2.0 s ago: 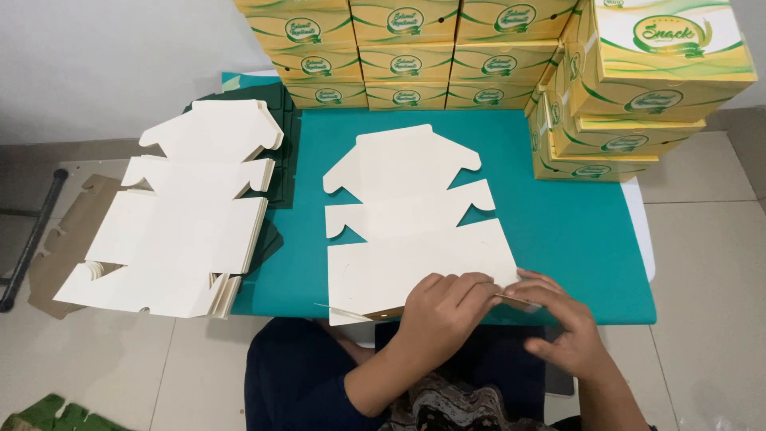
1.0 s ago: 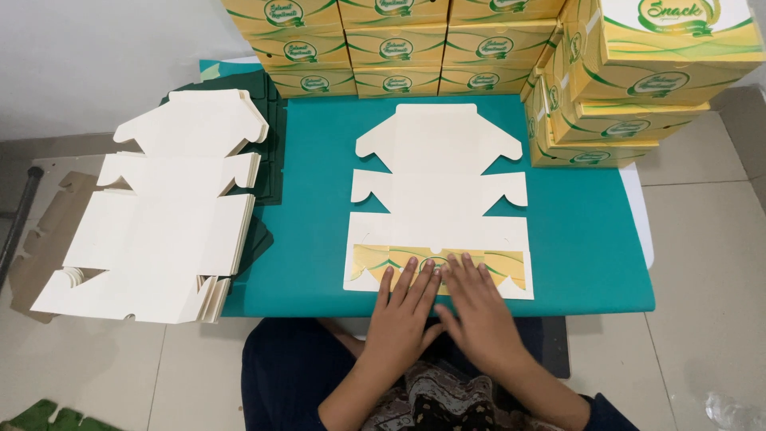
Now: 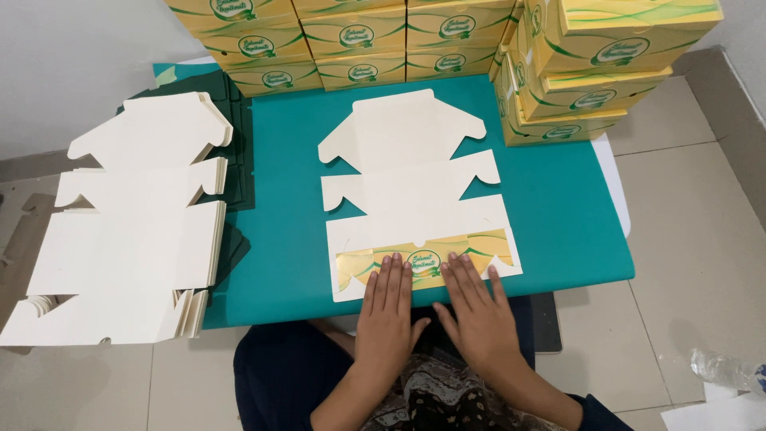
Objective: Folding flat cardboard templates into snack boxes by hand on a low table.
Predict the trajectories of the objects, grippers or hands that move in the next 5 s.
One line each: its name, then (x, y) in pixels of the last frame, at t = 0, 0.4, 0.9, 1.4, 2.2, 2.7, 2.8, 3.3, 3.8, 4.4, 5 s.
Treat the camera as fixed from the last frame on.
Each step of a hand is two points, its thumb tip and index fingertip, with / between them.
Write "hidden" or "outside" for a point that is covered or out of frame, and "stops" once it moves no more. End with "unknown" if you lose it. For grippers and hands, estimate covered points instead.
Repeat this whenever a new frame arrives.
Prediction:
yellow and white cardboard snack box template: (413, 196) (412, 195) (410, 196) (414, 223) (413, 201) (421, 217) (421, 216) (419, 216) (420, 217) (420, 218) (432, 232)
left hand: (431, 318)/(408, 263) (408, 298)/(406, 263) (404, 315)/(374, 265) (387, 324)/(381, 292) (437, 295)/(407, 246) (446, 323)/(416, 265) (450, 328)/(415, 266) (443, 330)/(408, 272) (438, 320)/(409, 272) (365, 289)/(308, 254) (362, 282)/(332, 263)
right hand: (434, 306)/(441, 263) (413, 307)/(410, 270) (452, 293)/(450, 254) (466, 304)/(444, 288) (432, 211)/(421, 196) (455, 276)/(454, 265) (437, 279)/(436, 272) (486, 263)/(480, 265) (415, 292)/(416, 281) (493, 265)/(532, 223) (510, 272)/(527, 229)

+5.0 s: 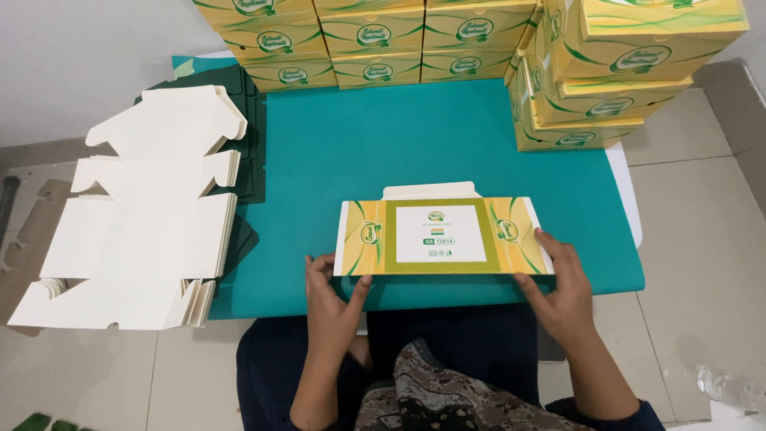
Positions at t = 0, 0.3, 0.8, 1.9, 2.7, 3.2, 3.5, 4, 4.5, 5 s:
yellow and white cardboard snack box template: (440, 232) (437, 220) (434, 206) (432, 209) (435, 209) (433, 199) (449, 166) (439, 235) stops
left hand: (369, 279)/(340, 259) (372, 252)/(323, 230) (444, 307)/(415, 258) (437, 313)/(417, 264) (437, 319)/(415, 268) (438, 313)/(414, 271) (432, 319)/(406, 284) (327, 314)/(347, 299) (307, 267)/(292, 250) (339, 299)/(327, 268)
right hand: (517, 277)/(536, 233) (504, 236)/(533, 207) (479, 247)/(472, 240) (440, 282)/(435, 268) (536, 236)/(520, 222) (520, 182)/(519, 166) (548, 204)/(551, 183) (417, 314)/(392, 287) (381, 352)/(371, 311) (348, 315)/(336, 292)

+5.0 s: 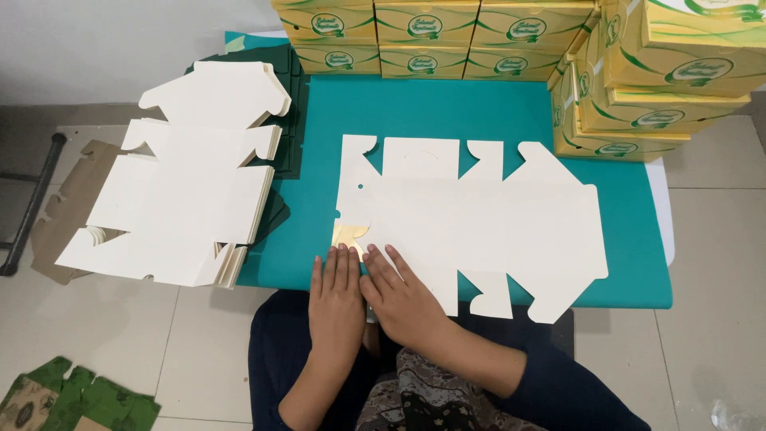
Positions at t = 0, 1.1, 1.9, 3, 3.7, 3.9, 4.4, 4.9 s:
left hand: (361, 280)/(354, 248) (377, 284)/(374, 252) (378, 281)/(377, 258) (411, 309)/(387, 254) (470, 320)/(458, 267) (466, 321)/(458, 267) (475, 314)/(466, 265) (473, 317)/(464, 264)
right hand: (370, 295)/(361, 272) (442, 241)/(433, 232) (420, 281)/(410, 256) (459, 323)/(458, 269) (528, 261)/(511, 232) (516, 290)/(505, 251) (496, 254)/(512, 249) (477, 281)/(475, 269)

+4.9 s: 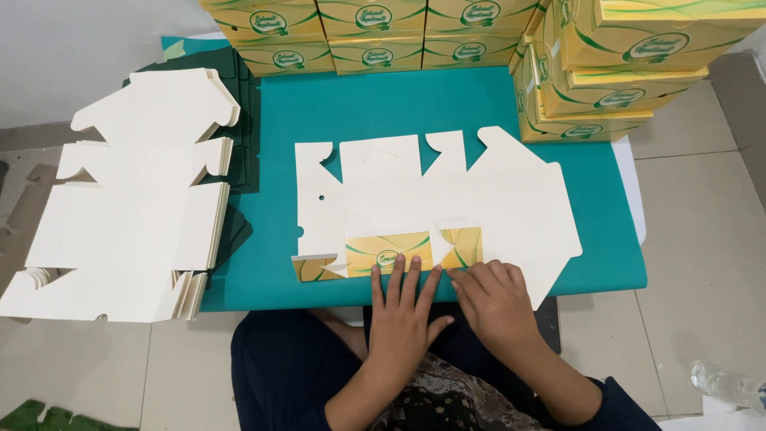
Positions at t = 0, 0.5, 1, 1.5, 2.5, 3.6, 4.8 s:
yellow and white cardboard snack box template: (433, 217) (432, 216) (431, 217) (432, 216) (433, 215) (430, 217) (440, 191)
left hand: (454, 318)/(439, 266) (454, 311)/(441, 265) (454, 308)/(441, 265) (478, 310)/(480, 262) (489, 317)/(487, 263) (489, 315)/(488, 265) (375, 303)/(379, 293)
right hand: (454, 283)/(450, 271) (470, 280)/(464, 260) (483, 285)/(478, 263) (497, 325)/(499, 280) (498, 274)/(495, 269) (566, 274)/(551, 261) (415, 306)/(412, 301)

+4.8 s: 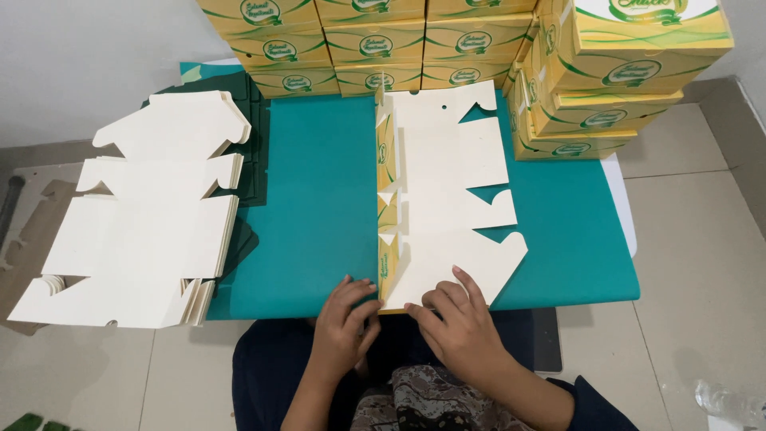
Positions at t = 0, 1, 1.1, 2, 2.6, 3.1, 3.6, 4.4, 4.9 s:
yellow and white cardboard snack box template: (438, 204) (437, 205) (437, 205) (410, 228) (395, 277) (447, 258) (438, 239) stops
left hand: (376, 311)/(380, 301) (392, 312)/(390, 312) (392, 311)/(389, 314) (329, 336)/(318, 337) (250, 268)/(259, 246) (285, 248)/(282, 225) (321, 290)/(314, 260) (329, 260)/(315, 267) (334, 285)/(320, 248)
right hand: (415, 313)/(412, 308) (425, 320)/(413, 305) (424, 320)/(413, 305) (460, 322)/(452, 287) (422, 330)/(405, 318) (457, 304)/(440, 288) (404, 325)/(405, 284) (402, 305)/(404, 281) (342, 298)/(345, 283)

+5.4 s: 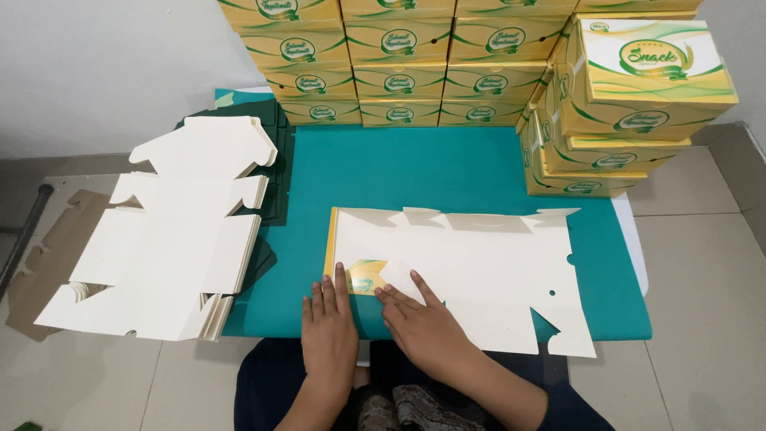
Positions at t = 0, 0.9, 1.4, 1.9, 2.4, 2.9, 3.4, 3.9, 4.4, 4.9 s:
yellow and white cardboard snack box template: (455, 267) (451, 263) (451, 264) (449, 265) (451, 261) (449, 257) (449, 255) (442, 253) (432, 252) (431, 254)
left hand: (342, 306)/(338, 270) (433, 349)/(397, 299) (425, 330)/(404, 292) (423, 324)/(402, 293) (460, 354)/(446, 306) (465, 341)/(453, 290) (468, 348)/(453, 287) (470, 348)/(451, 288) (493, 372)/(478, 320) (511, 363)/(512, 308)
right hand: (385, 321)/(387, 312) (447, 284)/(436, 250) (427, 284)/(437, 262) (450, 311)/(442, 293) (489, 332)/(478, 303) (452, 307)/(457, 286) (491, 308)/(486, 293) (519, 331)/(520, 291) (541, 314)/(550, 288) (529, 322)/(531, 310)

